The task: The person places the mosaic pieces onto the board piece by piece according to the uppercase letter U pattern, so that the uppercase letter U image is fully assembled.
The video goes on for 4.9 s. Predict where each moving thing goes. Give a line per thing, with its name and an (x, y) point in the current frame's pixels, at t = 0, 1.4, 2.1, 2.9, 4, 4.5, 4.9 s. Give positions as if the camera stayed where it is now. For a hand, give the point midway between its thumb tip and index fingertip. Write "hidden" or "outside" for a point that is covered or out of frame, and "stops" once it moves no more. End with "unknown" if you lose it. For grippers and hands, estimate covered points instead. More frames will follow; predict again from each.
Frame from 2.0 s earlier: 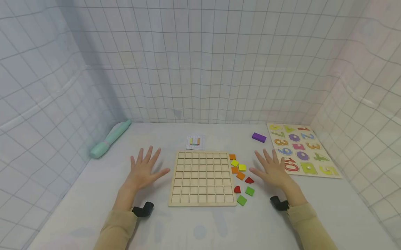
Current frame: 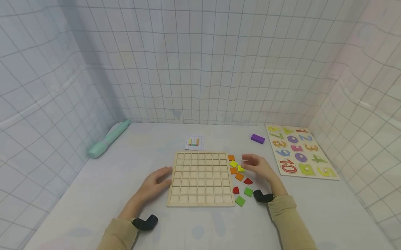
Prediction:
yellow square tile: (241, 168) (241, 168) (241, 168) (241, 166) (231, 155) (206, 154) (192, 160)
right hand: (235, 161) (234, 167) (234, 167) (235, 166) (226, 154) (200, 153) (187, 158)

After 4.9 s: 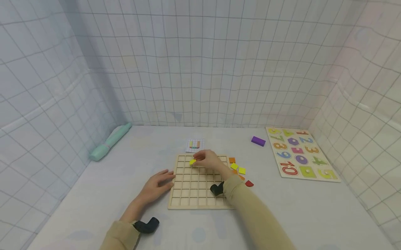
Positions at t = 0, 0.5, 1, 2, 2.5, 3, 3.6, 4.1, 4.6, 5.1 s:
right hand: (187, 160) (183, 162) (182, 163) (207, 156) (227, 159) (235, 161) (235, 165) (235, 167) stops

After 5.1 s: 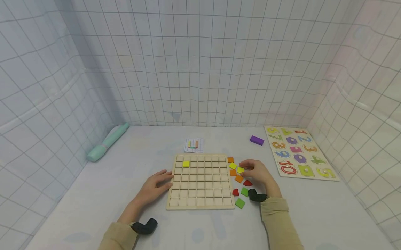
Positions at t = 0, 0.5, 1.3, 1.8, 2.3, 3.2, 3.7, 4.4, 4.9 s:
yellow square tile: (241, 169) (241, 169) (237, 164) (221, 160) (197, 161) (185, 168) stops
right hand: (234, 169) (235, 170) (230, 164) (214, 160) (191, 161) (177, 168) (178, 169) (179, 169) (196, 160)

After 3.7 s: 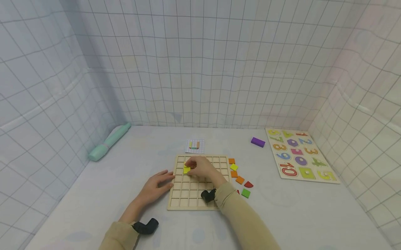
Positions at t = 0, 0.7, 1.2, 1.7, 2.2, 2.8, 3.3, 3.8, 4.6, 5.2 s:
right hand: (180, 169) (181, 169) (198, 161) (216, 157) (226, 159) (227, 162) (227, 164) stops

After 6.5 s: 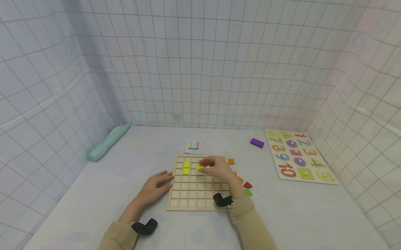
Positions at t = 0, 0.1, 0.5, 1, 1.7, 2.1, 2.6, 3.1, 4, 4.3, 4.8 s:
yellow square tile: (200, 167) (195, 169) (187, 174) (186, 176) stops
right hand: (193, 166) (189, 168) (180, 172) (178, 176) (178, 178) (190, 172) (208, 170) (218, 178) (222, 185) (223, 187) (224, 189)

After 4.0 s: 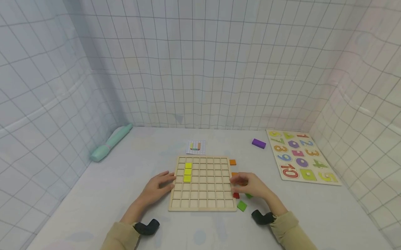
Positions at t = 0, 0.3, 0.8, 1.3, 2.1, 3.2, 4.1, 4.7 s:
red quarter-circle tile: (236, 195) (236, 195) (236, 195) (237, 194) (237, 191) (240, 192) (242, 191) (227, 183)
right hand: (224, 186) (225, 187) (225, 189) (226, 192) (226, 193) (231, 192) (234, 193) (219, 185)

